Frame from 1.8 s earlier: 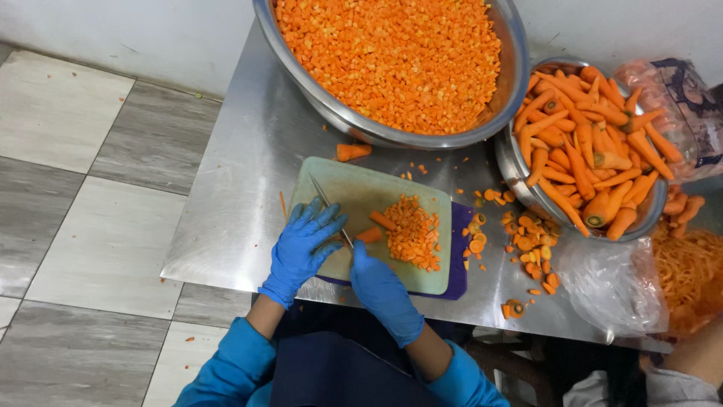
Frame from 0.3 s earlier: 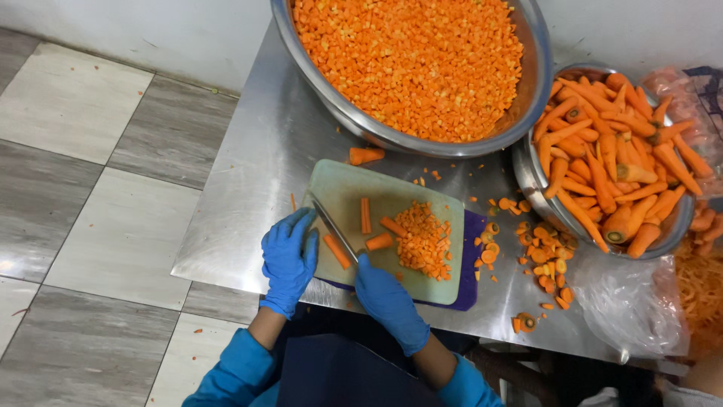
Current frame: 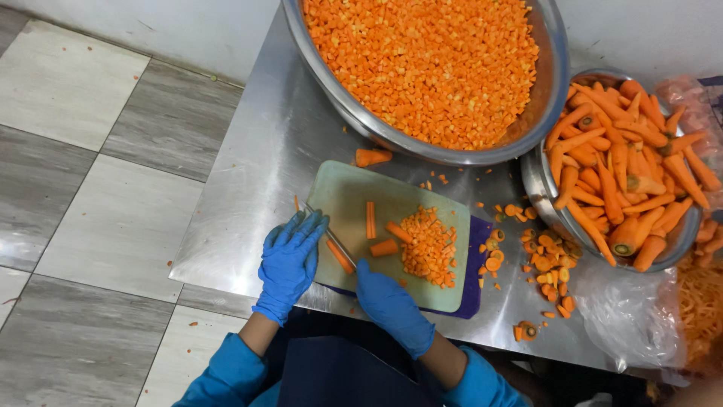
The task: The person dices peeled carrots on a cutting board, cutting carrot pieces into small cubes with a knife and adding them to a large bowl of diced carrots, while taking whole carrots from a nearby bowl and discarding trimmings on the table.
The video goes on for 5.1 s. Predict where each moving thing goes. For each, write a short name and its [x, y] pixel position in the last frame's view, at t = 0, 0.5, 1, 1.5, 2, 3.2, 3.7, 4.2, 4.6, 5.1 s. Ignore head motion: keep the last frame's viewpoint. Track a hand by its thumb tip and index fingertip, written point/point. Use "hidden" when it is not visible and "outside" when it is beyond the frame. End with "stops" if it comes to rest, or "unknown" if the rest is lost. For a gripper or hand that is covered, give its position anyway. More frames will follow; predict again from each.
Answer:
kitchen knife: [338, 244] [349, 257] [350, 260] [345, 239] [333, 247] [358, 242] [343, 240] [332, 235] [338, 242] [324, 236]
thick carrot chunk: [384, 248] [384, 248] [384, 248] [384, 248] [384, 248] [339, 260] stops
split carrot piece: [371, 220] [371, 220] [384, 229] [357, 245] [357, 245] [357, 245] hidden hidden hidden hidden
left hand: [313, 243]/[324, 217] [334, 229]/[349, 210] [376, 231]/[385, 223] [332, 250]/[328, 222] [308, 248]/[321, 219] [355, 274]/[352, 253] [343, 273]/[335, 253] [339, 262]/[320, 248] stops
right hand: [361, 287]/[363, 261] [359, 295]/[365, 278] [365, 296]/[370, 280] [366, 287]/[371, 265] [353, 284]/[356, 267] [374, 290]/[381, 268] [371, 300]/[371, 272] [354, 286]/[359, 261] [363, 296]/[367, 268] [347, 284]/[353, 261]

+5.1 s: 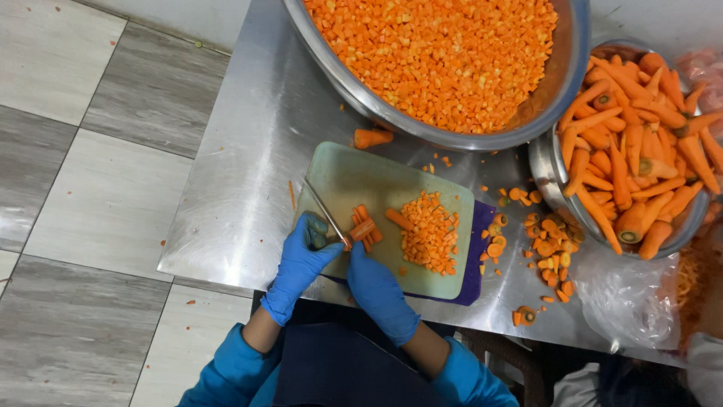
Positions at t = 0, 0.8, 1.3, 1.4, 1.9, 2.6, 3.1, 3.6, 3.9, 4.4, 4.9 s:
kitchen knife: [330, 218] [344, 234] [337, 230] [333, 235] [355, 258] [347, 231] [332, 230] [332, 235] [313, 236] [353, 228] [332, 239]
thick carrot chunk: [346, 242] [345, 261] [341, 259] [341, 259] [342, 270] [340, 255] [333, 253] [333, 253] hidden hidden hidden
left hand: [344, 244]/[327, 229] [328, 259]/[337, 228] [320, 252]/[328, 221] [318, 253]/[327, 222] [340, 254]/[356, 231] [337, 264]/[329, 235] [306, 246]/[321, 207] [306, 245]/[322, 211] [386, 238]/[395, 209] [335, 276]/[366, 262] [318, 261]/[328, 225]
right hand: [354, 267]/[360, 244] [365, 290]/[372, 268] [360, 282]/[365, 258] [359, 288]/[363, 264] [364, 293]/[370, 274] [367, 282]/[374, 261] [356, 269]/[360, 254] [351, 277]/[358, 260] [344, 300]/[349, 280] [372, 278]/[378, 256] [360, 282]/[364, 263]

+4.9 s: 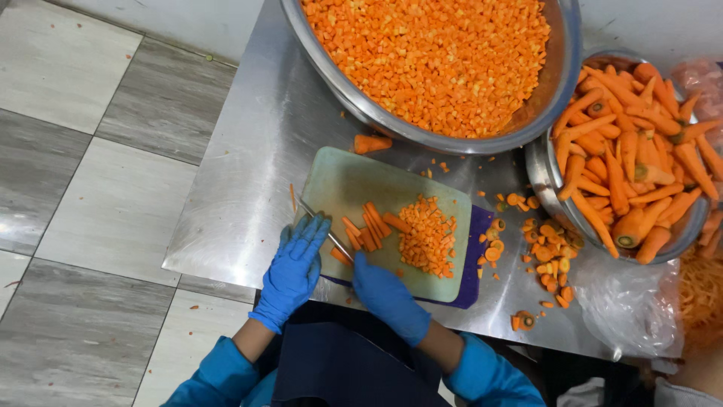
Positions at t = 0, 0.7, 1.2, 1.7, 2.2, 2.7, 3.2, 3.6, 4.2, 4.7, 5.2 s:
kitchen knife: [332, 237] [354, 257] [348, 227] [332, 235] [320, 225] [331, 231] [356, 225] [374, 242] [357, 236] [338, 246] [332, 249]
thin carrot piece: [396, 223] [402, 214] [336, 247] [338, 249] [338, 250] [340, 248] hidden hidden hidden hidden hidden
large bunch of carrot sticks: hidden hidden [358, 235] [358, 235] [358, 235] [358, 235] [338, 241] [340, 249] [366, 235] stops
left hand: [316, 255]/[326, 219] [396, 231]/[409, 206] [330, 252]/[331, 225] [325, 245]/[310, 220] [325, 242]/[308, 221] [330, 244]/[311, 217] [344, 255]/[330, 213] [338, 258]/[331, 225] [352, 273]/[358, 228] [329, 274]/[322, 223] [319, 261]/[316, 217]
right hand: [359, 279]/[363, 261] [364, 281]/[370, 263] [367, 275]/[372, 257] [361, 285]/[363, 259] [348, 263]/[354, 254] [356, 282]/[362, 257] [372, 270]/[375, 259] [384, 287]/[390, 274] [372, 278]/[378, 261] [367, 281]/[367, 258] [361, 277]/[363, 263]

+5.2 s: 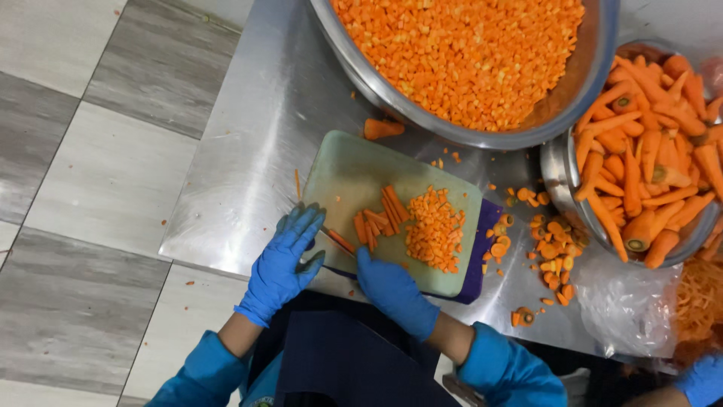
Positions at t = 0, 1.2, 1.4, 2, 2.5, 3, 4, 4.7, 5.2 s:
kitchen knife: [336, 240] [426, 249] [405, 251] [363, 230] [379, 222] [357, 229] [356, 218] [350, 228] [333, 213]
large bunch of carrot sticks: [371, 226] [365, 248] [370, 247] [341, 248] [346, 254] [345, 248] [340, 239] stops
left hand: [324, 256]/[323, 211] [370, 267]/[392, 244] [372, 266]/[388, 243] [345, 275]/[348, 230] [358, 292]/[362, 266] [352, 270]/[344, 234] [342, 258]/[335, 242] [341, 261]/[339, 247] [339, 256]/[338, 239]
right hand: [365, 270]/[367, 255] [422, 295]/[420, 286] [409, 298]/[409, 288] [372, 279]/[380, 262] [386, 272]/[393, 255] [372, 280]/[378, 265] [365, 263]/[374, 245] [367, 288]/[374, 263] [349, 273]/[358, 247]

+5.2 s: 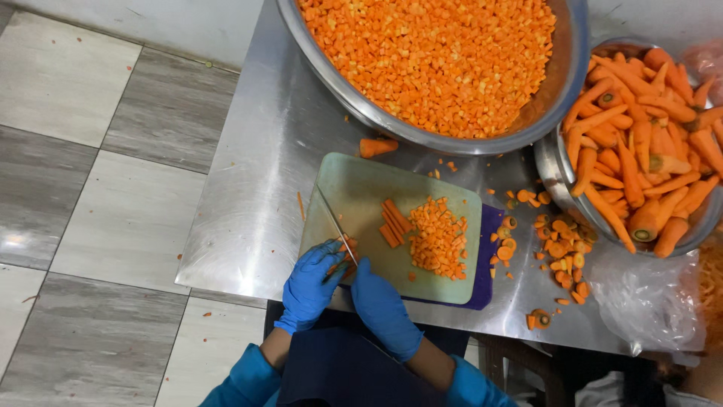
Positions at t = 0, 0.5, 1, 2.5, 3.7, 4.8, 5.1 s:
kitchen knife: [338, 228] [343, 239] [343, 230] [320, 239] [318, 251] [350, 244] [353, 236]
large bunch of carrot sticks: [345, 257] [341, 263] [338, 259] [323, 267] hidden hidden hidden
small bunch of carrot sticks: [395, 222] [395, 222] [395, 222] [395, 222] [395, 222] [417, 242] [417, 237]
left hand: [346, 268]/[344, 252] [344, 284]/[338, 260] [341, 283]/[333, 261] [330, 282]/[319, 262] [304, 274]/[287, 261] [425, 256]/[432, 243] [434, 260]/[434, 244]
right hand: [358, 285]/[364, 259] [365, 297]/[370, 273] [361, 281]/[368, 258] [341, 288]/[351, 269] [341, 300]/[349, 281] [366, 298]/[371, 284] [370, 295]/[373, 284]

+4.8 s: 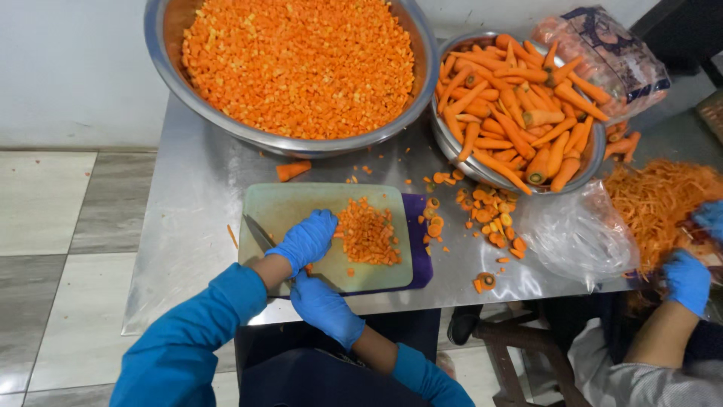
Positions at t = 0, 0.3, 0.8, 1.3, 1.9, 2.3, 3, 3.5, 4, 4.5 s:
kitchen knife: [264, 240] [267, 232] [276, 231] [328, 221] [300, 233] [299, 231] [304, 230] [285, 225] [282, 232] [273, 235]
small bunch of carrot sticks: [338, 230] [334, 224] [321, 235] [309, 246] [293, 253] [290, 251] [294, 251] [295, 256] [283, 251] [283, 262]
left hand: [336, 233]/[338, 220] [339, 233]/[336, 219] [338, 226]/[337, 221] [308, 249]/[307, 232] [279, 259]/[274, 247] [275, 260]/[273, 238] [278, 267]/[276, 253] [280, 264]/[278, 257] [277, 261]/[272, 254] [271, 277]/[267, 264]
right hand: [290, 283]/[296, 272] [294, 280]/[299, 272] [289, 280]/[289, 273] [334, 248]/[342, 244] [322, 267]/[328, 258] [318, 269]/[324, 254] [321, 273]/[327, 262] [307, 265]/[315, 254] [299, 268]/[308, 252] [292, 278]/[298, 255]

